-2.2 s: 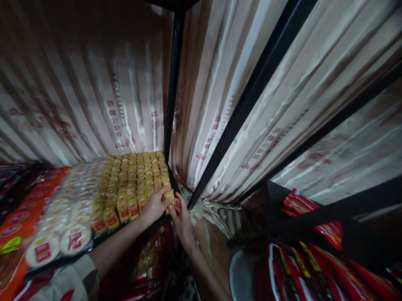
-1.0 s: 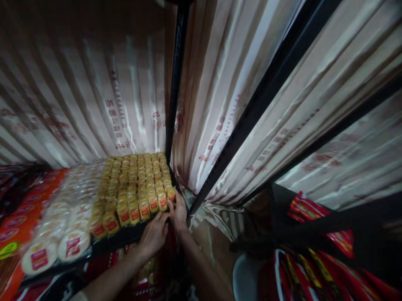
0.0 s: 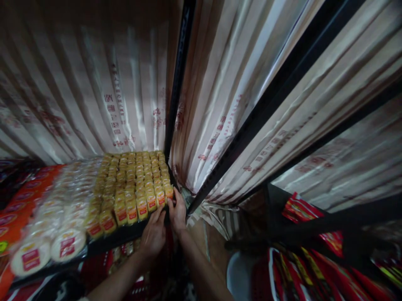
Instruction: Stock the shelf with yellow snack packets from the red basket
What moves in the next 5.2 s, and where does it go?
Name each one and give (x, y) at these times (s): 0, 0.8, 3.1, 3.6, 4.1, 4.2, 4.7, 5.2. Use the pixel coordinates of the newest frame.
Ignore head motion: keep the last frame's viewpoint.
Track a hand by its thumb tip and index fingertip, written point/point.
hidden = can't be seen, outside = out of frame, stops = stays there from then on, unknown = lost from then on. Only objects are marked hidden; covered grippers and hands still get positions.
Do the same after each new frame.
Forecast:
yellow snack packet with red label: hidden hidden hidden (138, 250) (149, 230) (150, 226) (152, 226) (155, 209)
right hand: (170, 198)/(172, 188) (168, 200)/(172, 190) (133, 261)/(136, 246) (141, 259)/(144, 245) (159, 230)/(156, 228) (159, 229)/(157, 226) (159, 229)/(160, 215) (160, 213)/(164, 199)

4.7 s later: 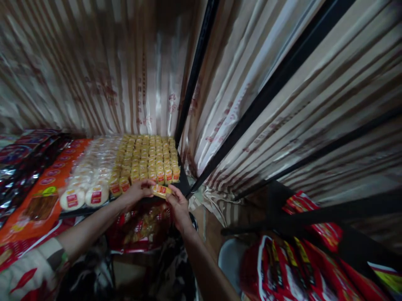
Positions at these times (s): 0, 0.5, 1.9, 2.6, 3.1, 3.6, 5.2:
yellow snack packet with red label: (162, 191) (165, 180) (181, 142) (181, 144) (181, 145) stops
left hand: (158, 191)/(156, 186) (162, 176)/(159, 171) (181, 139)/(184, 136) (183, 144)/(182, 145) (183, 146)/(183, 146) (179, 145)/(183, 142) unknown
right hand: (167, 194)/(169, 186) (169, 183)/(173, 175) (180, 153)/(178, 151) stops

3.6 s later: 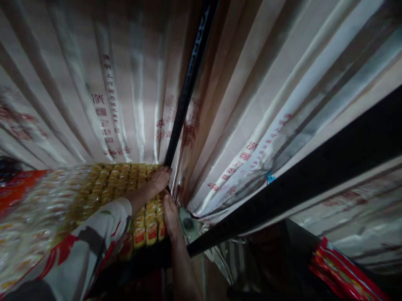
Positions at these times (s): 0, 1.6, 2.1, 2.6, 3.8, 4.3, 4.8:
yellow snack packet with red label: hidden hidden hidden outside (155, 185) (170, 178) (171, 180)

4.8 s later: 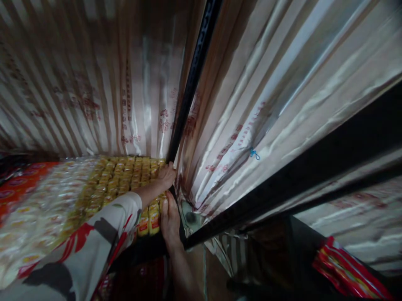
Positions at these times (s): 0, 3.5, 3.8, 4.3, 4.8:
yellow snack packet with red label: hidden (129, 267) (138, 224) (176, 175) (172, 174)
left hand: (173, 173)/(175, 176) (121, 266)/(125, 252) (133, 218)/(138, 206) (175, 174)/(178, 169) (179, 178)/(176, 176)
right hand: (166, 201)/(166, 192) (147, 258)/(145, 243) (171, 221)/(173, 208) (167, 208)/(169, 198) (167, 208)/(169, 197)

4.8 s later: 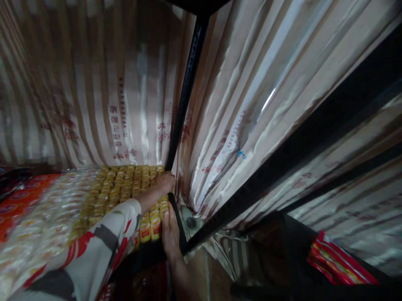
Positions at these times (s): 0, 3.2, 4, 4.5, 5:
yellow snack packet with red label: hidden hidden (125, 270) (134, 253) (145, 246)
left hand: (178, 183)/(175, 182) outside outside/(96, 287) outside/(119, 280) (136, 262)/(137, 240)
right hand: (168, 212)/(169, 202) outside (125, 289)/(124, 290) (145, 259)/(137, 262) (140, 270)/(136, 261)

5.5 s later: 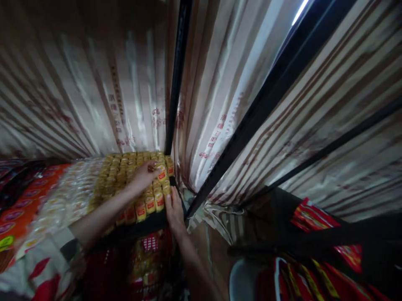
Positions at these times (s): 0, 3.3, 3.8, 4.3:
yellow snack packet with red label: (161, 171) (173, 172) stops

